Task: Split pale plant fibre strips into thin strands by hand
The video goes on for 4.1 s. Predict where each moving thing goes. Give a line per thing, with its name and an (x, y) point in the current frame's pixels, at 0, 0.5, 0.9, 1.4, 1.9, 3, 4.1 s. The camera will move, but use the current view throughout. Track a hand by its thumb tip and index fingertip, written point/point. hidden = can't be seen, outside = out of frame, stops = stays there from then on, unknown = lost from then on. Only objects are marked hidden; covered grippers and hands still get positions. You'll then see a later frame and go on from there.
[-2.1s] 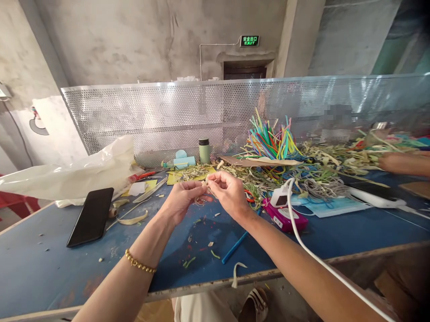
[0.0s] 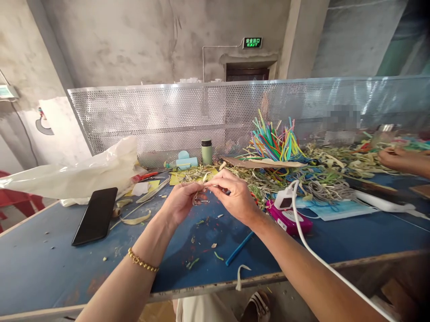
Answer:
pale plant fibre strip: (205, 182) (208, 186) (207, 187) (210, 189) (209, 185) (208, 189) (211, 190)
left hand: (205, 187)/(206, 188) (209, 192)/(210, 197) (207, 195)/(209, 200) (214, 194)/(210, 200) (209, 189)/(202, 197) (208, 194)/(205, 197) (215, 192)/(208, 200)
right hand: (210, 186)/(203, 186) (211, 185)/(207, 185) (208, 188)/(209, 189) (213, 189)/(214, 194) (209, 187)/(209, 190) (211, 188)/(206, 188) (217, 193)/(218, 196)

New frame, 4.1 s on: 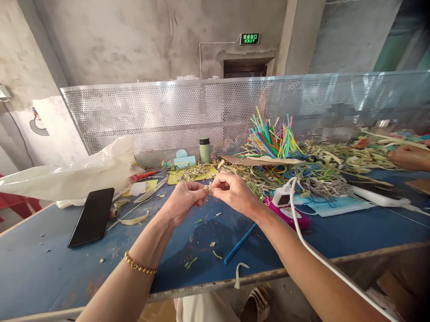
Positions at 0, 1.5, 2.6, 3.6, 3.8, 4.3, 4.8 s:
pale plant fibre strip: (208, 189) (209, 194) (212, 203) (212, 191) (213, 188) (210, 181) (208, 180)
left hand: (212, 191)/(206, 199) (211, 197)/(205, 204) (214, 206)/(210, 210) (213, 191)/(209, 196) (212, 189)/(210, 195) (211, 186)/(207, 194) (208, 184)/(207, 190)
right hand: (214, 191)/(216, 194) (210, 191)/(211, 195) (206, 192)/(205, 195) (212, 182)/(215, 188) (214, 178)/(217, 183) (208, 183)/(212, 186) (208, 182)/(210, 185)

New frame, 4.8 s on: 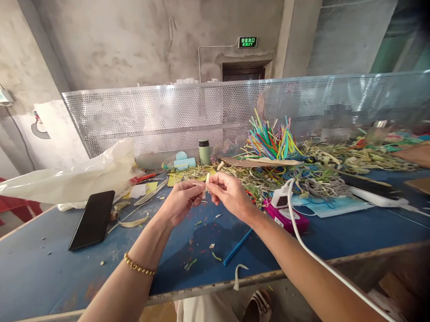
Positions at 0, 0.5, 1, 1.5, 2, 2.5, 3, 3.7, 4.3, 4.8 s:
pale plant fibre strip: (207, 182) (206, 185) (202, 183) (208, 180) (203, 180) (202, 179) (207, 185) (207, 187) (202, 187) (190, 177)
left hand: (207, 186)/(206, 192) (205, 185)/(204, 188) (204, 181)/(199, 190) (209, 183)/(204, 196) (209, 184)/(206, 191) (207, 182)/(204, 192) (212, 188)/(208, 199) (209, 184)/(206, 190) (205, 182)/(200, 187) (193, 173)/(191, 178)
right hand: (207, 184)/(209, 187) (210, 180)/(209, 181) (208, 180)/(206, 187) (207, 183)/(211, 187) (203, 187)/(209, 196) (205, 189)/(210, 197) (207, 182)/(210, 188) (208, 183)/(210, 187) (254, 159)/(255, 161) (190, 170)/(195, 174)

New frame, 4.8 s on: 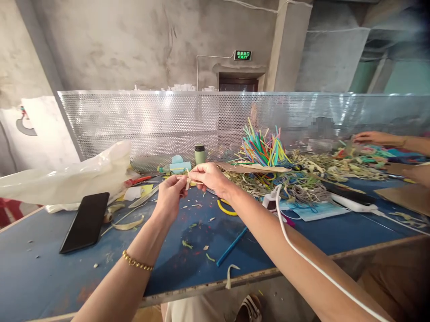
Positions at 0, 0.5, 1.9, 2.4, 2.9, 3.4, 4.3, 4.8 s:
pale plant fibre strip: (187, 181) (192, 186) (193, 179) (198, 177) (197, 176) (197, 180) (202, 187) (195, 178)
left hand: (190, 177)/(188, 182) (162, 181)/(155, 181) (194, 176)/(192, 183) (200, 174)/(196, 183) (204, 179)/(198, 187) (201, 182)/(195, 191) (205, 187)/(202, 191) (194, 179)/(194, 177)
right hand: (187, 174)/(191, 178) (192, 185)/(194, 190) (195, 174)/(198, 179) (198, 171)/(201, 177) (200, 168)/(202, 169) (199, 172)/(198, 168) (194, 179)/(196, 182) (201, 175)/(202, 183)

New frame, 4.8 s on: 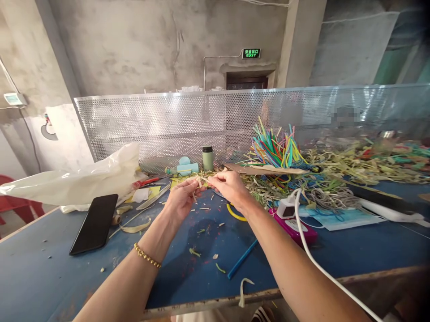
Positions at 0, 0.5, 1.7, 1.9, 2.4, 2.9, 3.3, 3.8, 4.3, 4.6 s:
left hand: (201, 182)/(201, 180) (207, 180)/(207, 183) (212, 182)/(210, 193) (215, 182)/(213, 185) (213, 189)/(212, 191) (212, 186)/(214, 188) (206, 182)/(204, 182) (197, 186)/(200, 190) (202, 184)/(202, 190) (201, 182)/(203, 185)
right hand: (209, 178)/(210, 186) (203, 183)/(204, 189) (206, 175)/(210, 180) (205, 177)/(210, 182) (206, 177)/(208, 182) (208, 173)/(209, 177) (206, 181)/(206, 185) (208, 185)/(206, 186) (209, 181)/(207, 183) (209, 180)/(206, 181)

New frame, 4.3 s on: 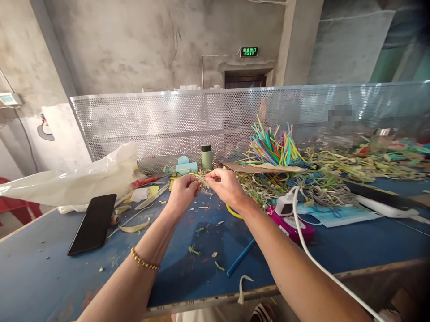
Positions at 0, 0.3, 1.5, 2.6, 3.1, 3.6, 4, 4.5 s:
left hand: (200, 183)/(200, 189) (200, 181)/(202, 183) (205, 184)/(207, 190) (204, 184)/(202, 173) (203, 182)/(201, 174) (205, 179)/(206, 178) (208, 181)/(208, 185) (203, 179)/(204, 181)

